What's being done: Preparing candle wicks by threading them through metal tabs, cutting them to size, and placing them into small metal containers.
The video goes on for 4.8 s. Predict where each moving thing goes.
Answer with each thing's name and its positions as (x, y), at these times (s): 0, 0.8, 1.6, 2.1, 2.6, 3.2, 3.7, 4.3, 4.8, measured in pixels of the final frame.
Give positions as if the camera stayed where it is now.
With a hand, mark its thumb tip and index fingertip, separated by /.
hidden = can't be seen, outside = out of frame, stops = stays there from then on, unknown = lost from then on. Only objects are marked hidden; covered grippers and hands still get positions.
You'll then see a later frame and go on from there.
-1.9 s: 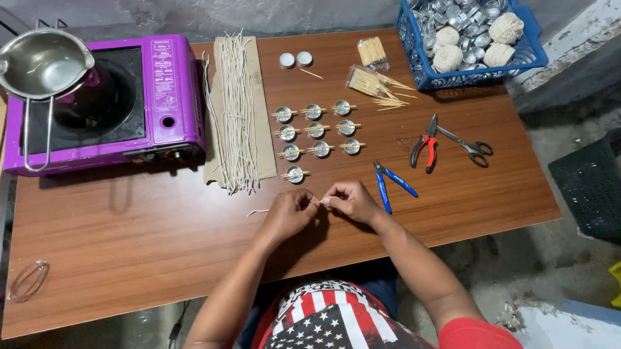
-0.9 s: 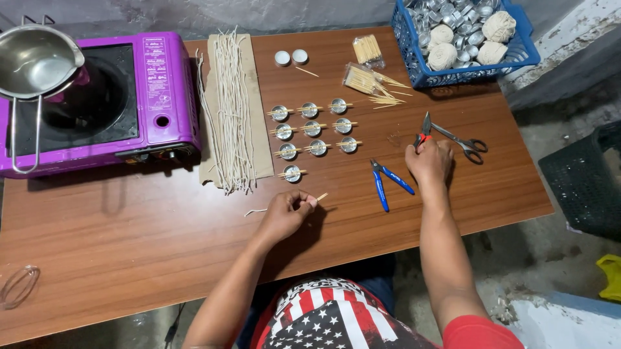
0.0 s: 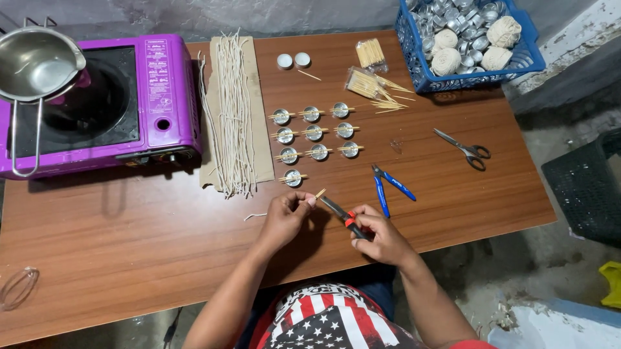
wooden toothpick wick holder: (317, 196) (319, 201) (320, 199) (318, 200) (318, 201) (317, 201) (317, 196) (320, 224) (322, 227)
left hand: (314, 201)/(316, 198) (316, 206)/(317, 205) (316, 206)/(318, 204) (317, 208)/(319, 206) (317, 209)/(318, 207) (318, 208)/(319, 207) (312, 203)/(313, 201) (316, 228)/(316, 226) (318, 231)/(319, 230)
right hand: (354, 244)/(352, 239) (344, 232)/(355, 236) (348, 235)/(359, 235) (343, 247)/(352, 238) (344, 237)/(356, 235) (343, 239)/(353, 236) (344, 237)/(354, 231) (355, 243)/(356, 238) (354, 241)/(356, 239)

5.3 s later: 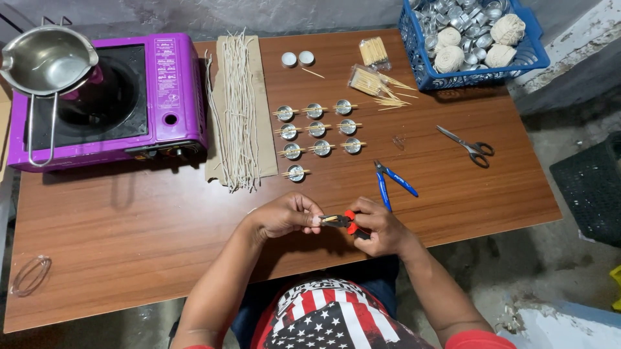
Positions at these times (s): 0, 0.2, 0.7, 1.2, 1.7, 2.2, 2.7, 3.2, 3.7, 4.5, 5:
red and black needle-nose pliers: (350, 222) (351, 222) (348, 224) (347, 223) (345, 219) (342, 217) (344, 215) (353, 221) (355, 224) (435, 150) (437, 148)
wooden toothpick wick holder: (325, 219) (325, 220) (324, 222) (327, 216) (329, 201) (327, 197) (329, 197) (332, 214) (333, 223) (321, 196) (323, 198)
left hand: (322, 224)/(324, 223) (322, 225)/(324, 223) (322, 226)/(323, 225) (326, 221)/(325, 220) (326, 208)/(324, 204) (317, 203)/(318, 202) (322, 202)/(324, 202) (327, 216)/(328, 217) (329, 225)/(329, 225) (315, 199)/(319, 195) (319, 199)/(320, 197)
right hand: (355, 233)/(357, 231) (354, 233)/(358, 231) (349, 237)/(355, 234) (347, 237)/(354, 234) (346, 231)/(353, 231) (340, 234)/(349, 233) (341, 235)/(351, 232) (351, 240)/(362, 235) (358, 238)/(363, 235) (425, 161)/(443, 159) (425, 159)/(442, 156)

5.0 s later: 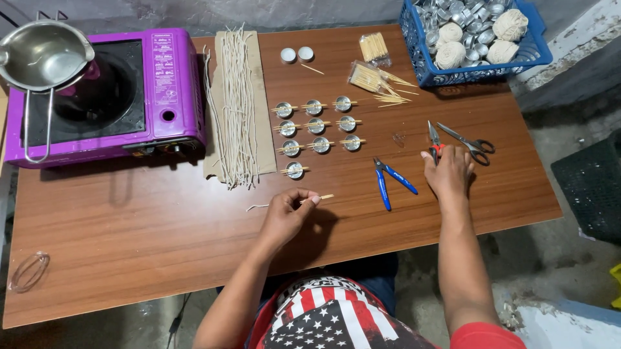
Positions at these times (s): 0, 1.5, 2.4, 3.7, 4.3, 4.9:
wooden toothpick wick holder: (321, 198) (327, 210) (318, 196) (317, 191) (308, 187) (310, 189)
left hand: (317, 199)/(318, 197) (322, 211)/(323, 210) (310, 200)/(311, 187) (289, 204)/(284, 203) (299, 207)/(303, 200) (313, 205)/(311, 196)
right hand: (425, 158)/(442, 155) (333, 209)/(331, 210) (324, 197)/(319, 191) (323, 191)/(318, 187) (313, 201)/(306, 195) (311, 202)/(308, 199)

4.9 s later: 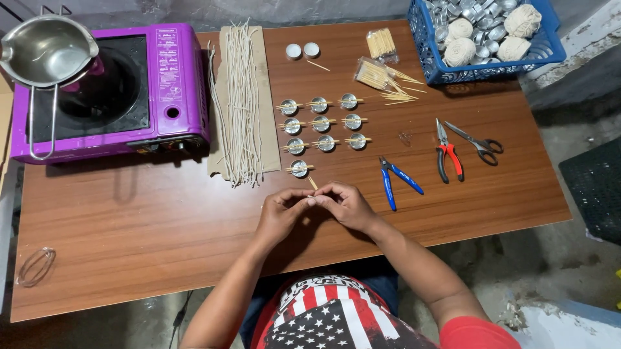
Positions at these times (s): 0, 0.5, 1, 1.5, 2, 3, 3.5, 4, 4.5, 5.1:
wooden toothpick wick holder: (314, 186) (321, 194) (318, 201) (318, 204) (317, 207) (316, 201) (316, 202) (316, 202) (317, 202) (316, 194)
short wick with metal tab: hidden (305, 192) (308, 193) (310, 199) (313, 206) (312, 201) (309, 203) (310, 203) (312, 203) (313, 193)
left hand: (317, 203)/(316, 193) (307, 197)/(308, 189) (305, 195)/(299, 188) (307, 200)/(299, 193) (310, 208)/(299, 201) (308, 205)/(309, 199) (307, 208)/(307, 203) (309, 208)/(308, 203) (312, 208)/(311, 202) (313, 196)/(313, 198)
right hand: (315, 199)/(313, 196) (325, 203)/(323, 190) (325, 209)/(324, 205) (326, 210)/(324, 206) (326, 213)/(325, 210) (322, 205)/(320, 201) (324, 203)/(322, 201) (324, 202)/(322, 201) (323, 203)/(321, 201) (325, 196)/(325, 193)

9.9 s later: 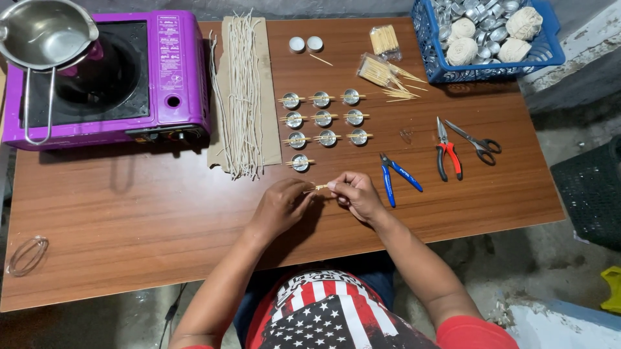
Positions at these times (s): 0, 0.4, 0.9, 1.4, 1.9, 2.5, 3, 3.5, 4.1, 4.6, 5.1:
short wick with metal tab: (319, 187) (320, 190) (321, 184) (321, 184) (320, 186) (320, 187) (314, 192) (315, 196) stops
small aluminum tealight cup: hidden hidden hidden hidden hidden hidden hidden hidden (448, 33) (464, 37) hidden
left hand: (315, 194)/(315, 188) (315, 193)/(315, 191) (307, 191)/(312, 186) (307, 191)/(312, 187) (315, 190)/(314, 182) (312, 193)/(314, 187) (305, 196)/(304, 197) (303, 200)/(307, 201) (301, 200)/(305, 203) stops
right hand: (330, 186)/(330, 187) (329, 189)/(328, 189) (335, 183)/(334, 185) (333, 184)/(335, 184) (332, 184)/(334, 185) (332, 185)/(333, 186) (388, 134)/(387, 129) (450, 42)/(451, 43) (445, 45)/(441, 30) (463, 50)/(466, 24) (484, 41)/(472, 32)

